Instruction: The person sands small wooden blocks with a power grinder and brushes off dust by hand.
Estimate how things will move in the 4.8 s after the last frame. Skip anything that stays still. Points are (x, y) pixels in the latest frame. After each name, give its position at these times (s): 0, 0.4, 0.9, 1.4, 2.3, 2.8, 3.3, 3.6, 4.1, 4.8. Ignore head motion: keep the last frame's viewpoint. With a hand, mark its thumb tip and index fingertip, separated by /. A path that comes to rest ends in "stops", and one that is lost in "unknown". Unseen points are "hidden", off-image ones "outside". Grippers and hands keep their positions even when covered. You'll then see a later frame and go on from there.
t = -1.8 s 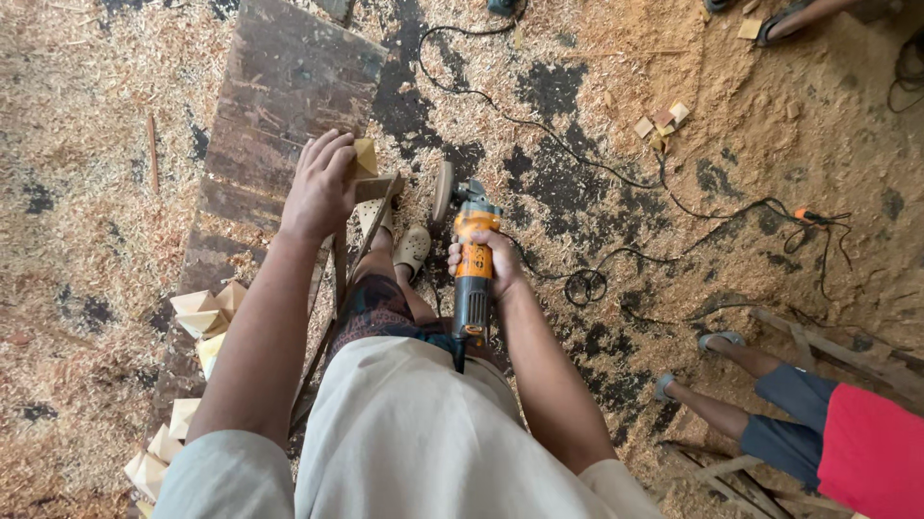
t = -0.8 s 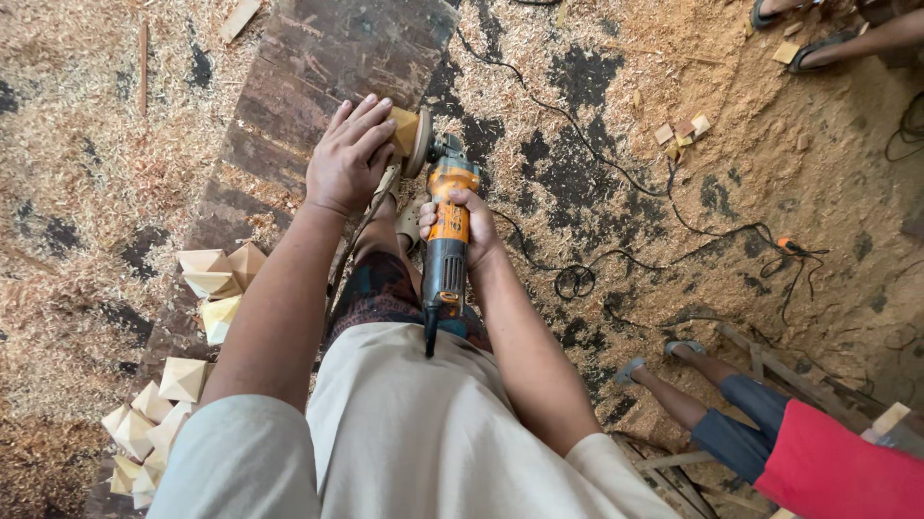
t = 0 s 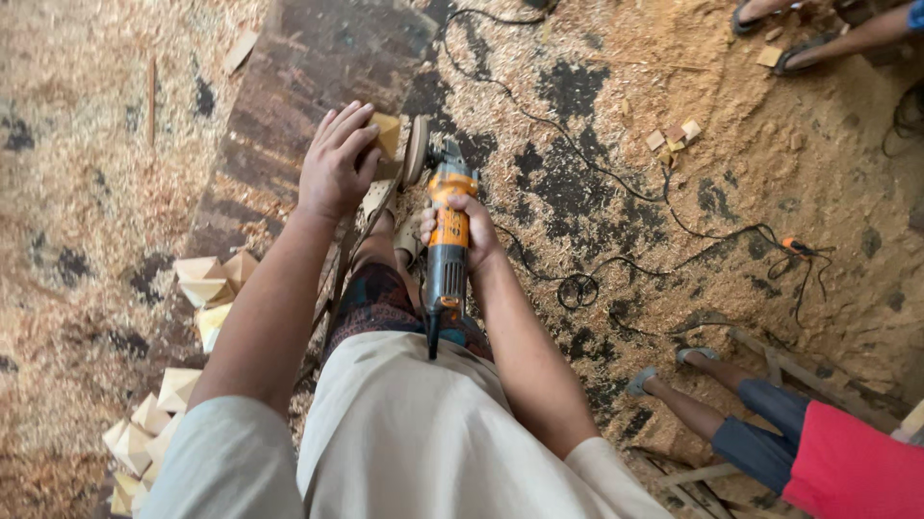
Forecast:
orange angle grinder: (450, 208) (493, 233) (456, 216) (445, 210) (458, 209) (447, 197) stops
left hand: (375, 149)/(374, 126) (378, 155)/(374, 122) (370, 168)/(368, 127) (376, 169)/(376, 133) (375, 165)/(368, 123) (370, 168)/(351, 119) stops
right hand: (450, 200)/(429, 197) (490, 231)/(473, 222) (455, 211)/(434, 213) (442, 202)/(418, 206) (448, 213)/(443, 203) (424, 209)/(428, 195) (424, 205)/(431, 192) stops

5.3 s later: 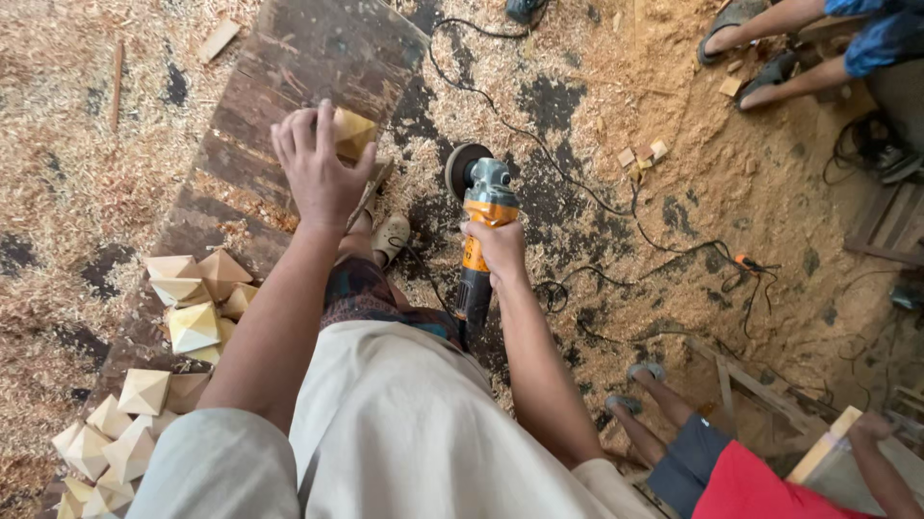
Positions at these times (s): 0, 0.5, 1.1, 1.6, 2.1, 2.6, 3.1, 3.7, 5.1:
orange angle grinder: (487, 222) (457, 211) (428, 202) (455, 198) (475, 215) (453, 215) (426, 208) (473, 211) (446, 201)
faceted wooden block: (352, 133) (362, 140) (359, 151) (366, 146) (359, 147) (364, 158) (357, 158) (332, 150) (354, 159)
left hand: (366, 147)/(327, 106) (361, 174)/(337, 127) (354, 176)/(345, 128) (353, 174)/(346, 128) (380, 172)/(332, 128) (363, 187)/(341, 138) (359, 185)/(343, 140) (323, 173)/(310, 122) (348, 189)/(333, 145)
right hand: (463, 229)/(471, 215) (435, 221)/(440, 209) (408, 217)/(413, 205) (432, 212)/(441, 199) (452, 224)/(461, 212) (430, 225)/(435, 211) (406, 221)/(408, 209) (453, 223)/(459, 210) (425, 218)/(431, 207)

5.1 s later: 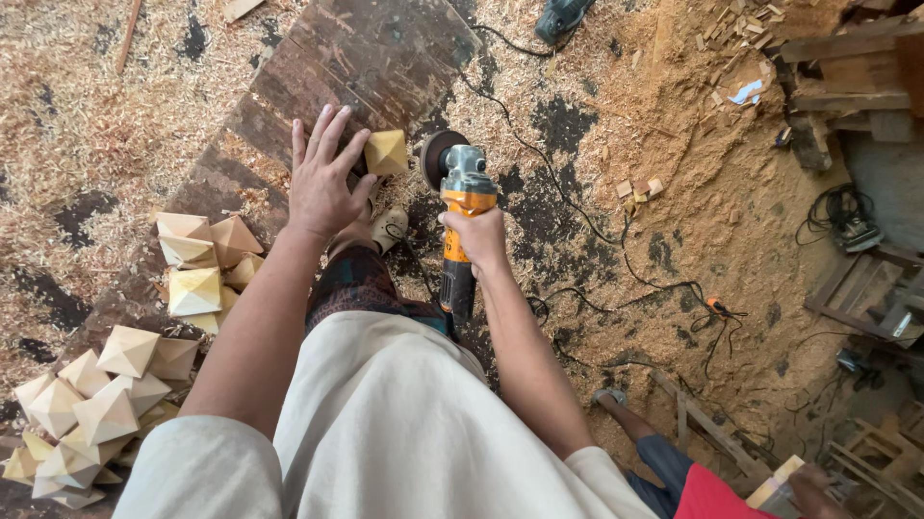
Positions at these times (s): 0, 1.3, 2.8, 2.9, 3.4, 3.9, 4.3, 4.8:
orange angle grinder: (466, 209) (496, 237) (426, 227) (426, 236) (440, 233) (438, 235) (439, 237) (452, 236)
faceted wooden block: (384, 151) (386, 148) (76, 457) (80, 448) (85, 459) stops
faceted wooden block: hidden hidden hidden hidden (202, 381) (205, 362) (185, 368) (144, 319)
left hand: (374, 180)/(368, 134) (385, 167)/(357, 110) (187, 365)/(118, 371) (192, 357)/(126, 356) (219, 393)/(176, 378) (227, 370)/(184, 351) (223, 365)/(176, 351) (205, 302)/(139, 285)
right hand: (443, 222)/(450, 212) (475, 246)/(484, 234) (407, 249)/(408, 227) (406, 256)/(406, 234) (421, 252)/(424, 230) (420, 255)/(421, 232) (419, 255)/(422, 235) (431, 249)/(435, 230)

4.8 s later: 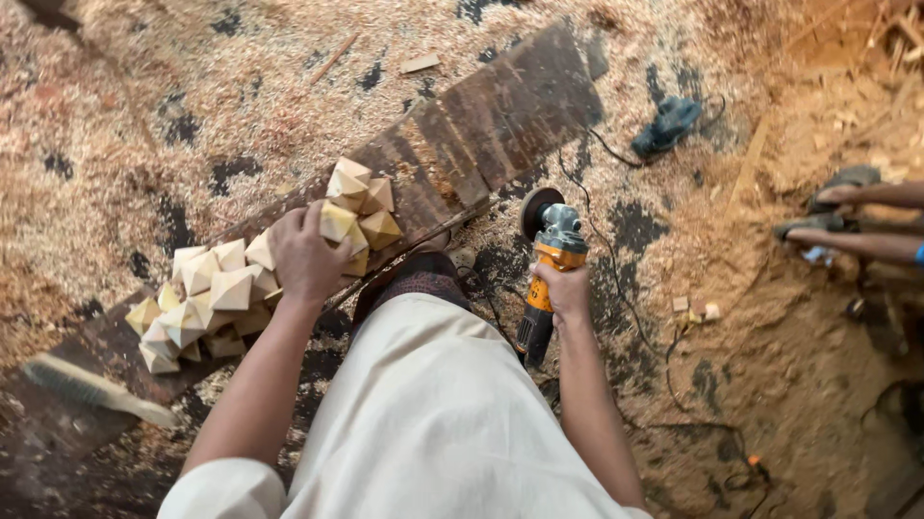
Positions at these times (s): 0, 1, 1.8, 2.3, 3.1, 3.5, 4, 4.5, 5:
orange angle grinder: (556, 264) (556, 250) (556, 225) (557, 225) (548, 225) (561, 259) (550, 242) (542, 227) (541, 228)
faceted wooden block: (306, 231) (549, 148) (554, 158) (553, 158) (551, 153) (539, 150) (537, 148) (537, 157) (537, 160)
left hand: (350, 239)/(319, 204) (537, 157)/(553, 122) (542, 161)/(556, 138) (542, 161)/(555, 139) (541, 157)/(553, 132) (541, 175)/(536, 127) (523, 157)/(538, 134) (523, 158)/(540, 137) (523, 160)/(541, 142)
right hand: (535, 268)/(542, 256) (551, 240)/(547, 238) (566, 220)/(543, 212) (565, 217)/(540, 211) (555, 218)/(532, 213) (566, 250)/(547, 244) (554, 234)/(534, 229) (549, 219)/(526, 214) (548, 219)/(525, 216)

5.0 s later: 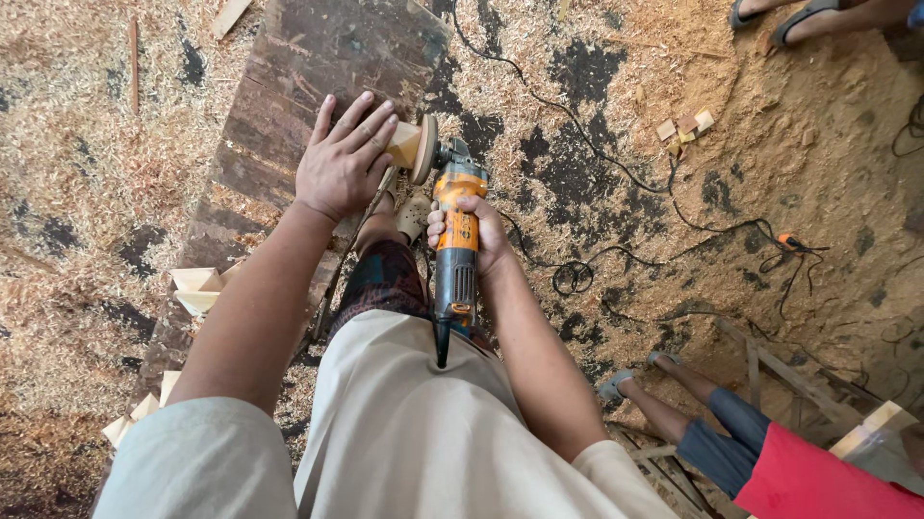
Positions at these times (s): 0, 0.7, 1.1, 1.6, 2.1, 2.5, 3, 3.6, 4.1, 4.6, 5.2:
orange angle grinder: (459, 211) (458, 203) (490, 217) (492, 219) (471, 206) (470, 204) (471, 196) (467, 200) (520, 232) (499, 219) (480, 201)
left hand: (388, 155)/(394, 119) (383, 153)/(388, 114) (386, 148)/(394, 116) (392, 149)/(396, 103) (394, 154)/(386, 102) (397, 157)/(395, 106) (396, 159)/(395, 106) (393, 155)/(387, 103) (421, 153)/(389, 103) (403, 156)/(404, 115) (409, 159)/(407, 110)
right hand: (460, 202)/(436, 203) (454, 197)/(432, 198) (486, 215)/(465, 206) (491, 215)/(470, 211) (471, 202)/(449, 201) (470, 197)/(447, 198) (470, 187)/(450, 190) (465, 194)/(444, 195) (519, 227)/(499, 220) (498, 219)/(478, 215) (479, 196)/(457, 197)

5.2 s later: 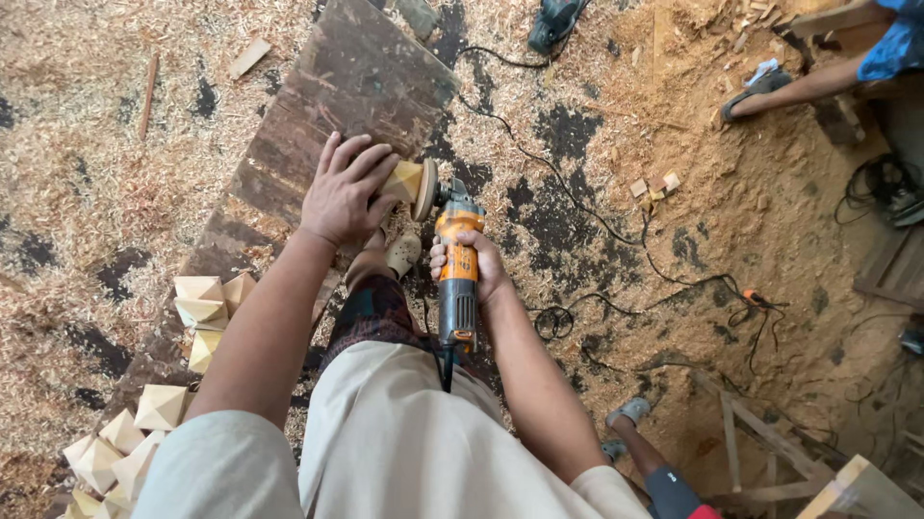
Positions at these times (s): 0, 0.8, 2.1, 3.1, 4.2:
orange angle grinder: (459, 244) (455, 240) (468, 257) (453, 237) (549, 257)
left hand: (395, 200)/(397, 157) (392, 200)/(393, 157) (375, 202)/(373, 152) (394, 193)/(388, 152) (385, 197)/(379, 155)
right hand: (458, 238)/(438, 240) (457, 237)/(437, 239) (447, 265)/(452, 245) (433, 245)/(438, 234) (522, 258)/(530, 246)

